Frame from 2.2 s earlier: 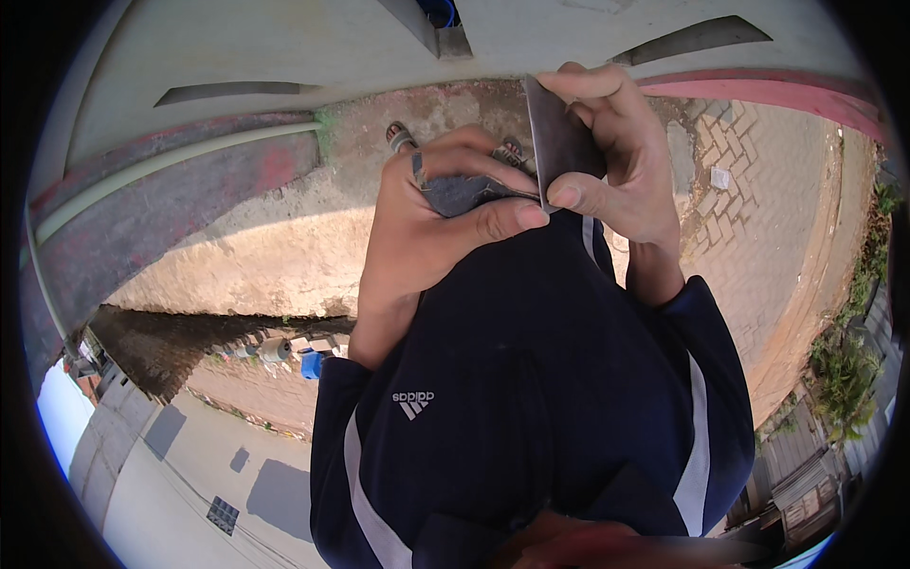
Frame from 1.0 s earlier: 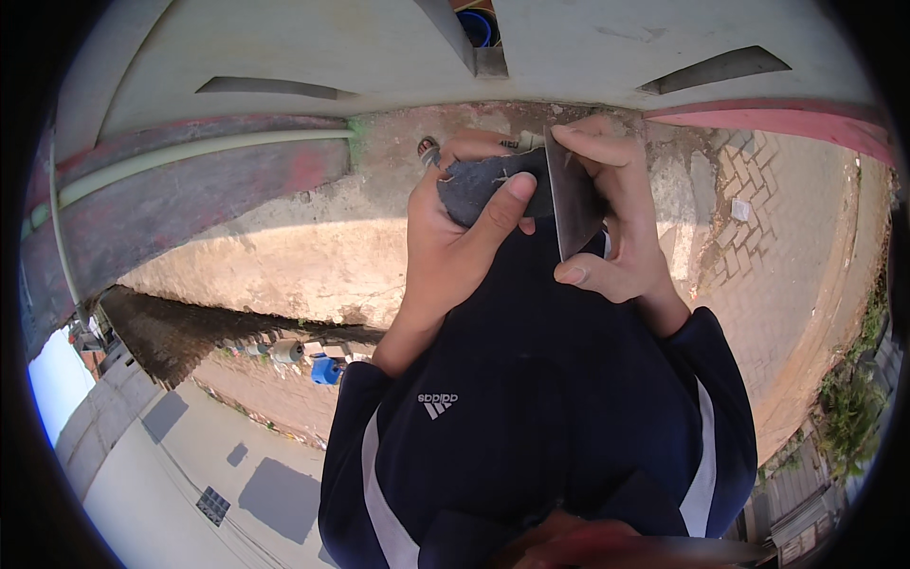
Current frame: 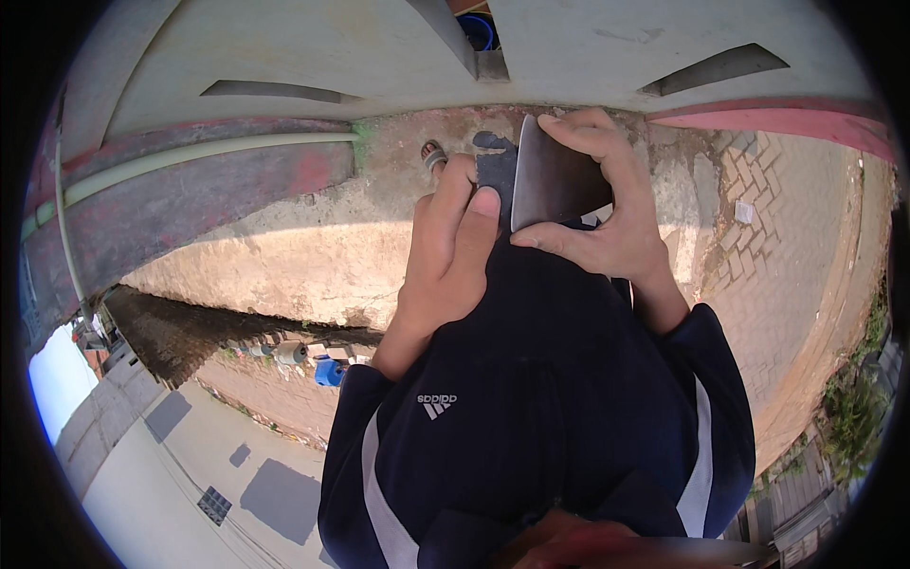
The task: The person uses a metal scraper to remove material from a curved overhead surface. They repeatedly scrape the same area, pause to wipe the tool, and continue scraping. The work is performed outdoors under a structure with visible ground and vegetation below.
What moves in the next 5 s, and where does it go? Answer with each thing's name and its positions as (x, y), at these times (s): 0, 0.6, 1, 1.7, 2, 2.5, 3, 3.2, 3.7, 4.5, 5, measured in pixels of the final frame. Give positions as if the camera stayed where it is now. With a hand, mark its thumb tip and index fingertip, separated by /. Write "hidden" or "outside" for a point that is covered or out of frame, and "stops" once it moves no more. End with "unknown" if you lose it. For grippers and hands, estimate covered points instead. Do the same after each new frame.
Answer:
metal scraper with wooden handle: (560, 179) (566, 198) (558, 207) (561, 172) (572, 127) (529, 191) (537, 222) (553, 196) (542, 188) (558, 159) (575, 138)
small dark sandpaper piece: (495, 171) (506, 187) (493, 180) (502, 190) (516, 222) (487, 177) (479, 199) (491, 201) (498, 162) (473, 186) (501, 189)
left hand: (489, 183)/(495, 184) (500, 210)/(498, 213) (499, 206)/(495, 212) (502, 211)/(499, 217) (492, 218)/(489, 228) (484, 208)/(495, 198) (439, 189)/(458, 191) (461, 191)/(470, 195) (487, 191)/(485, 162) (485, 176)/(482, 166) (490, 179)/(494, 169)
right hand: (516, 244)/(541, 130) (528, 264)/(534, 146) (533, 270)/(520, 155) (526, 247)/(520, 119) (531, 219)/(543, 77) (498, 252)/(518, 135) (499, 290)/(527, 162) (508, 266)/(537, 147) (502, 244)/(542, 135) (509, 238)/(532, 115) (518, 209)/(547, 94)

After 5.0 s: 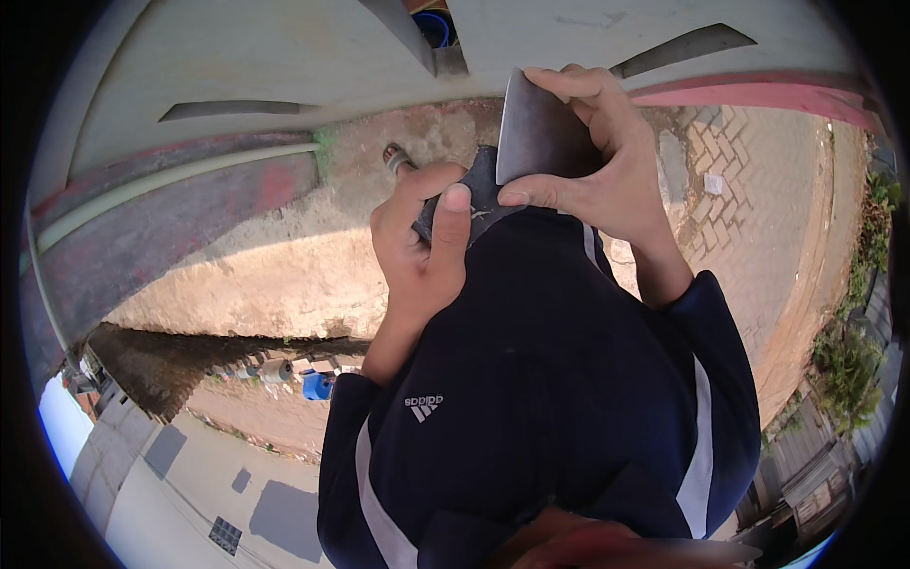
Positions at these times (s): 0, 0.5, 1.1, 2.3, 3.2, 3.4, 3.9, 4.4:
metal scraper with wooden handle: (549, 137) (529, 177) (530, 149) (526, 241) (561, 210) (553, 212) (543, 221) (541, 206)
small dark sandpaper piece: (475, 196) (461, 198) (465, 199) (461, 175) (458, 202) (454, 217) (441, 232) (473, 231)
left hand: (463, 188)/(466, 175) (460, 196)/(456, 184) (462, 201)/(458, 186) (439, 181)/(435, 168) (432, 191)/(429, 187) (442, 209)/(440, 213) (424, 232)/(433, 222) (477, 256)/(474, 243)
right hand: (494, 216)/(516, 93) (487, 236)/(495, 112) (489, 205)/(504, 100) (519, 317)/(485, 203) (593, 121)/(488, 191) (579, 126)/(485, 204) (581, 133)/(477, 210) (503, 288)/(499, 162)

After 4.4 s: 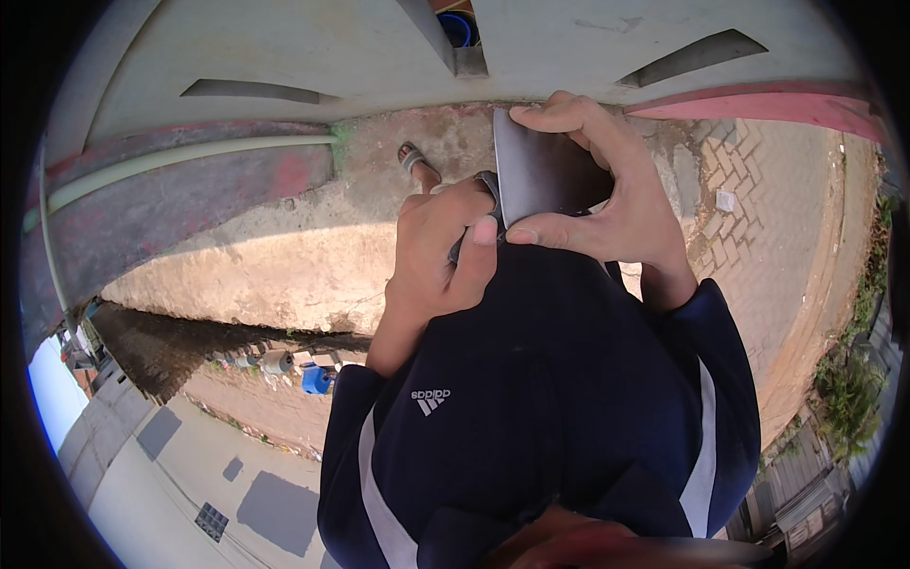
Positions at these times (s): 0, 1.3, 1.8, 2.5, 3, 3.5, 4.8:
metal scraper with wooden handle: (553, 174) (531, 249) (590, 156) (541, 182) (541, 198) (539, 202) (538, 215)
small dark sandpaper piece: (485, 195) (464, 169) (483, 138) (484, 177) (477, 157) (478, 183) (474, 172)
left hand: (488, 220)/(486, 208) (438, 184)/(445, 176) (478, 150)/(471, 131) (475, 157)/(485, 149) (474, 177)/(484, 153) (472, 202)/(475, 184) (472, 197)/(476, 179)
right hand: (512, 255)/(514, 129) (515, 301)/(498, 198) (645, 100)/(554, 115) (505, 231)/(519, 132) (505, 255)/(509, 148) (501, 262)/(504, 150) (503, 269)/(500, 165)

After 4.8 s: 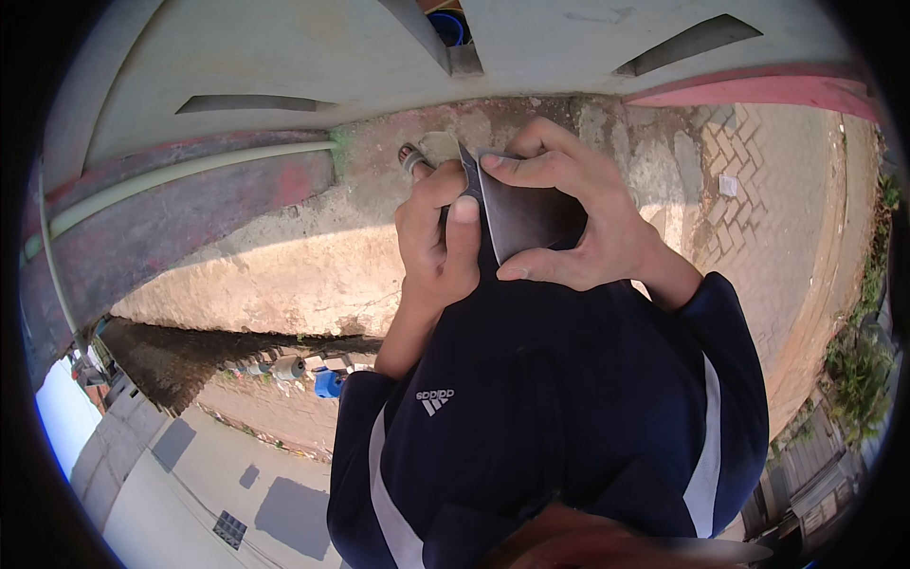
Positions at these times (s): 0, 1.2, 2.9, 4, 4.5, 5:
metal scraper with wooden handle: (535, 219) (536, 189) (535, 235) (535, 156) (591, 133) hidden
small dark sandpaper piece: (469, 179) (481, 184) (473, 178) (480, 171) outside hidden
left hand: (468, 205)/(472, 186) (470, 203)/(479, 189) (472, 193)/(475, 181) (495, 209)/(498, 199) outside unknown
right hand: (503, 274)/(494, 172) (499, 270)/(491, 153) (513, 316)/(505, 198) (503, 205)/(515, 127) (561, 105)/(568, 101) (615, 222)/(612, 226)

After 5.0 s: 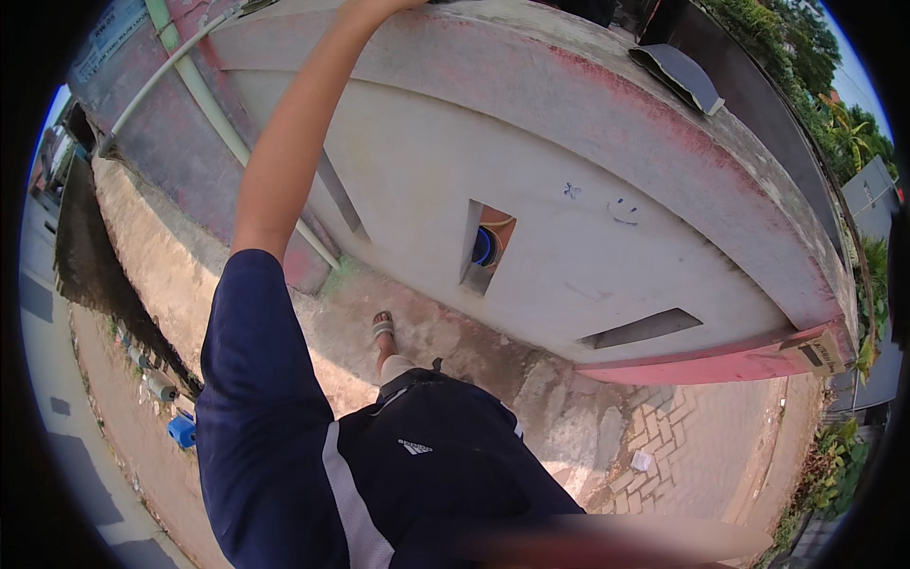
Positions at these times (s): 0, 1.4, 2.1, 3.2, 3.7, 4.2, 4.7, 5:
metal scraper with wooden handle: hidden (482, 175) (498, 179) (483, 163) (471, 163) (461, 151) (439, 139) (445, 152)
left hand: outside (470, 245)/(448, 196) (484, 244)/(475, 203) (471, 227)/(459, 184) (463, 221)/(451, 180) (454, 216)/(437, 176) (434, 206)/(415, 169) (444, 213)/(432, 177)
right hand: (522, 458)/(518, 461) (472, 141)/(457, 157) (491, 175)/(487, 177) (478, 160)/(472, 158) (468, 159)/(463, 158) (460, 148)/(453, 152) (438, 138)/(428, 142) (434, 143)/(432, 152)

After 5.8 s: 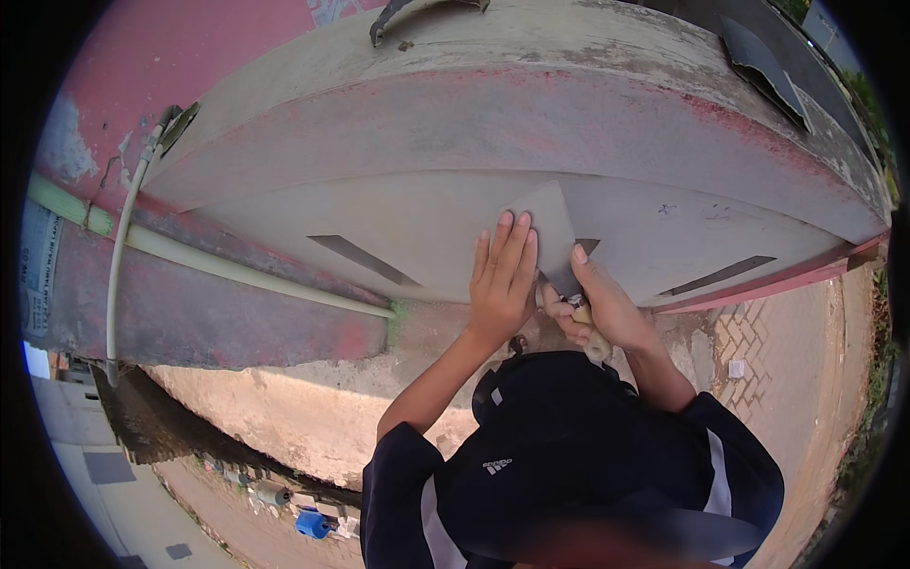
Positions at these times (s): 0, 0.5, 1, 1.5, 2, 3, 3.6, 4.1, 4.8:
metal scraper with wooden handle: (553, 242) (560, 230) (561, 233) (537, 209) (523, 217) (532, 211) (530, 211) (504, 206) (547, 209)
left hand: (528, 266)/(531, 228) (546, 221)/(550, 170) (536, 236)/(546, 187) (522, 195)/(527, 154) (504, 196)/(516, 157) (517, 181)/(516, 143) (498, 190)/(516, 155) (468, 191)/(484, 143) (514, 187)/(532, 144)
right hand: (575, 242)/(554, 300) (590, 220)/(542, 245) (593, 232)/(537, 217) (571, 206)/(514, 196) (544, 210)/(496, 201) (551, 196)/(495, 196) (554, 206)/(498, 199) (532, 193)/(477, 195) (577, 200)/(512, 188)

